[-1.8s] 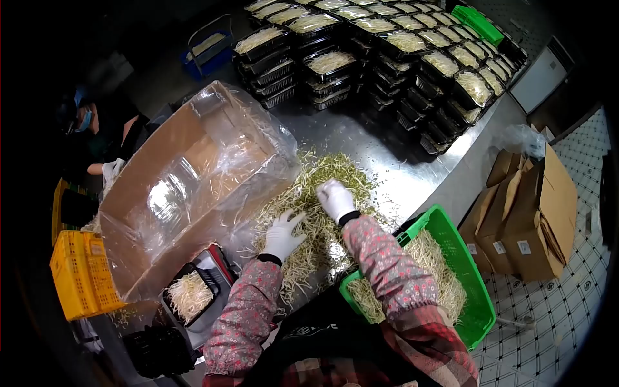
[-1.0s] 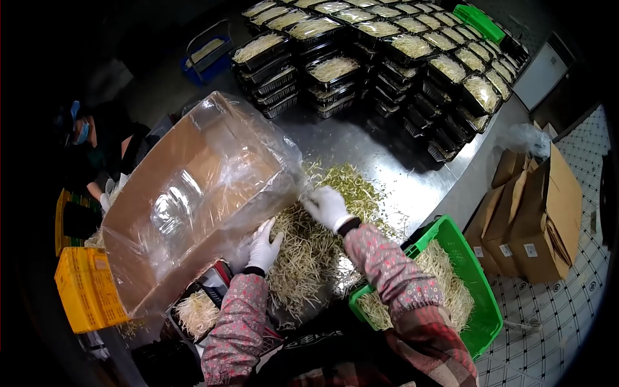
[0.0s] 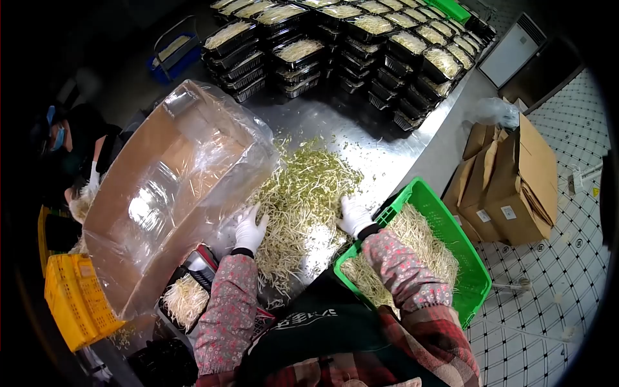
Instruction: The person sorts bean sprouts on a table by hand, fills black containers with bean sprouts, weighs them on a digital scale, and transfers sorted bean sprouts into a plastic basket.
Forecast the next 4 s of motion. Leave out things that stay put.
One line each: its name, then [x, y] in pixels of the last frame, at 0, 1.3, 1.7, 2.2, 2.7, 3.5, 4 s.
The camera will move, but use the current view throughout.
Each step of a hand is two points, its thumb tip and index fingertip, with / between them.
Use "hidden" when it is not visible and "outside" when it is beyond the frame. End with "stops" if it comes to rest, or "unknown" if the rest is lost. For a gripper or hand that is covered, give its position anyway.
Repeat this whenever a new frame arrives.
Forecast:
bunch of bean sprouts: [284, 242] [272, 239] [276, 263] [270, 209] [246, 236] [271, 250] [280, 271]
left hand: [266, 217]/[258, 204] [265, 240]/[247, 211] [278, 283]/[264, 245] [267, 227]/[254, 194] [245, 251]/[222, 220] [261, 272]/[245, 254] [292, 293]/[265, 258]
right hand: [335, 219]/[342, 201] [284, 210]/[277, 185] [285, 273]/[269, 246] [284, 218]/[269, 192] [266, 240]/[241, 215] [279, 226]/[265, 207] [299, 283]/[271, 255]

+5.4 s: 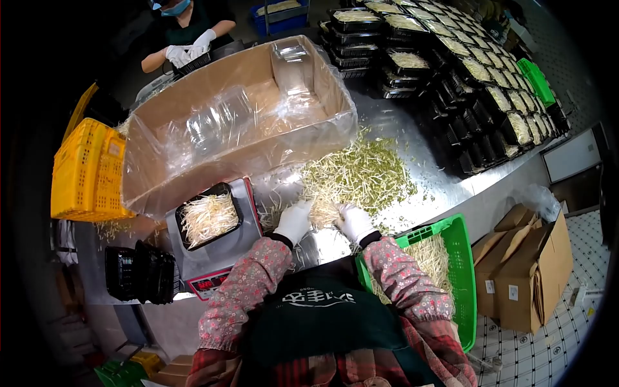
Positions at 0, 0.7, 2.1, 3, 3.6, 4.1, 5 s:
bunch of bean sprouts: [324, 213] [313, 215] [140, 286] [150, 283] hidden hidden hidden
black plastic container: [121, 272] [121, 272] [121, 272] [117, 272] [148, 266] [156, 276] [156, 276]
left hand: [305, 221]/[313, 198] [293, 231]/[296, 212] [166, 297]/[159, 291] [114, 287]/[110, 282] [144, 285]/[132, 274] [217, 259]/[219, 247] [288, 251]/[288, 249]
right hand: [337, 220]/[337, 205] [323, 243]/[335, 191] [148, 275]/[127, 272] [154, 286]/[158, 280] [240, 151]/[234, 145] [275, 223]/[265, 211] [298, 249]/[286, 237]

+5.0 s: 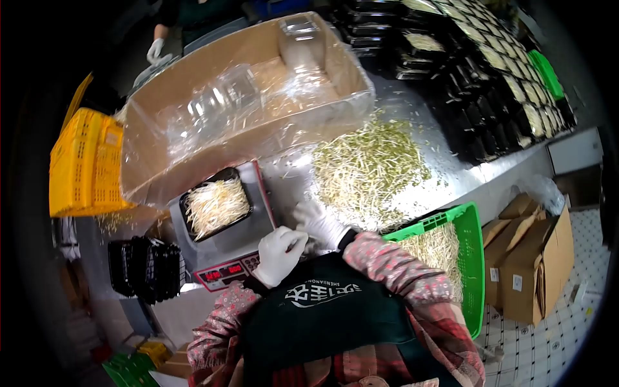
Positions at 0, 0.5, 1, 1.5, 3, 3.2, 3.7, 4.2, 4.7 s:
bunch of bean sprouts: hidden [347, 191] [344, 167] [371, 151] [344, 199] [339, 195] [324, 206] [333, 211] [343, 214]
left hand: [304, 240]/[303, 238] [338, 205]/[343, 167] [332, 174]/[338, 152] [354, 167]/[359, 136] [332, 216]/[338, 180] [329, 207]/[327, 181] [315, 229]/[292, 201] [322, 233]/[312, 198] [344, 195]/[335, 154]
right hand: [310, 235]/[297, 222] [351, 211]/[351, 176] [351, 181]/[344, 159] [370, 164]/[373, 140] [351, 209]/[350, 185] [350, 208]/[349, 184] [344, 199]/[335, 190] [365, 192]/[369, 161] [379, 157]/[380, 140]

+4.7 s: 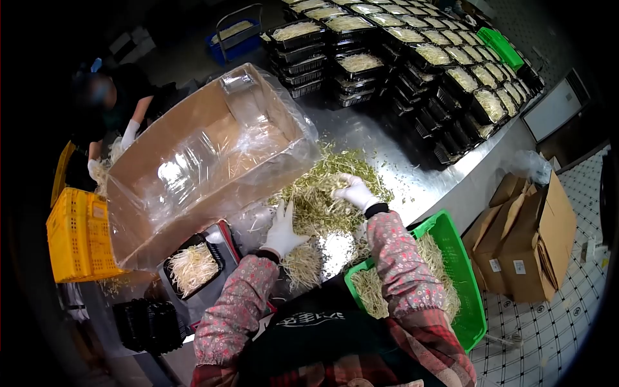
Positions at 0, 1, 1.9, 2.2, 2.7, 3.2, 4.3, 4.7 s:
bunch of bean sprouts: [302, 263] [302, 263] [302, 263] [301, 254] [301, 256] [299, 251] [296, 216] [296, 240]
left hand: [306, 238]/[289, 201] [305, 188]/[307, 178] [311, 211]/[312, 199] [286, 243]/[289, 230] [295, 246]/[296, 239] [286, 228]/[289, 224] [291, 227]/[284, 197] [284, 261]/[279, 232]
right hand: [331, 195]/[331, 176] [328, 194]/[327, 176] [322, 210]/[319, 196] [319, 239]/[314, 224] [320, 254]/[312, 244] [308, 228]/[305, 226] [305, 225]/[293, 195] [320, 249]/[314, 215]

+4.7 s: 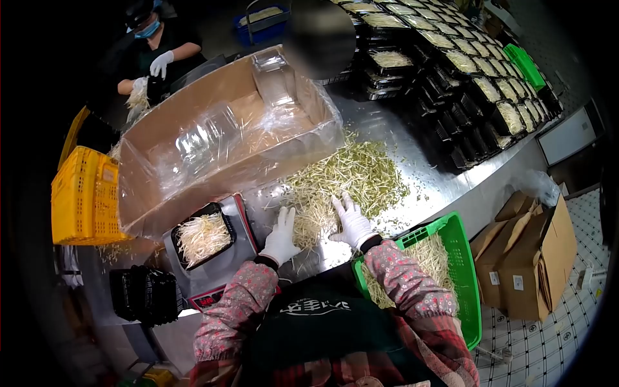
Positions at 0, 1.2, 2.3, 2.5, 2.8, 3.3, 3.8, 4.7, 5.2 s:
bunch of bean sprouts: [312, 221] [316, 225] [312, 222] [308, 222] [308, 233] [314, 218] [299, 230] [122, 266] [150, 296]
left hand: [297, 241]/[296, 211] [293, 244]/[296, 228] [285, 240]/[287, 229] [300, 250]/[301, 232] [298, 265]/[297, 220] [292, 240]/[296, 234] [290, 252]/[289, 240] [163, 314]/[158, 306] [150, 317]/[142, 315]
right hand: [334, 233]/[332, 199] [342, 220]/[339, 201] [340, 211]/[340, 200] [318, 222]/[314, 206] [324, 255]/[317, 209] [337, 214]/[339, 209] [311, 247]/[307, 209] [118, 288]/[108, 273] [141, 257]/[128, 251]

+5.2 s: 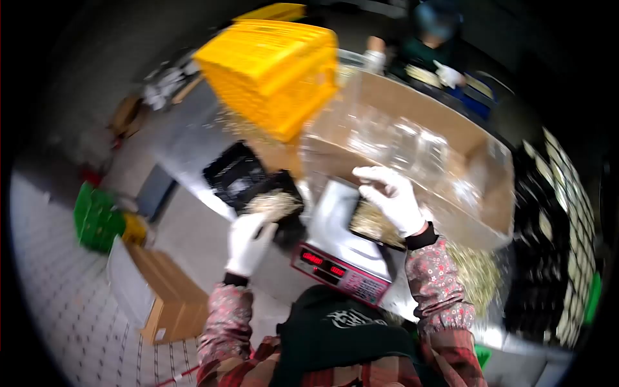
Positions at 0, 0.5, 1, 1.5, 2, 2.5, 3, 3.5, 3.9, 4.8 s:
bunch of bean sprouts: hidden hidden [440, 288] [445, 286] [453, 277] [443, 283] [432, 286] [429, 289] [439, 288] [431, 287]
left hand: [271, 226]/[265, 217] [407, 271]/[416, 258] [416, 305]/[434, 279] [428, 281]/[435, 277] [445, 278]/[462, 267] [433, 286]/[449, 272] [415, 281]/[422, 277] [412, 296]/[431, 277] [422, 287]/[428, 284] [421, 288]/[428, 285]
right hand: [365, 192]/[359, 174] [430, 264]/[451, 251] [443, 308]/[459, 292] [450, 299]/[456, 293] [454, 279]/[470, 263] [437, 293]/[453, 280] [445, 292]/[448, 289] [422, 307]/[445, 285] [449, 296]/[451, 293] [434, 290]/[438, 282]

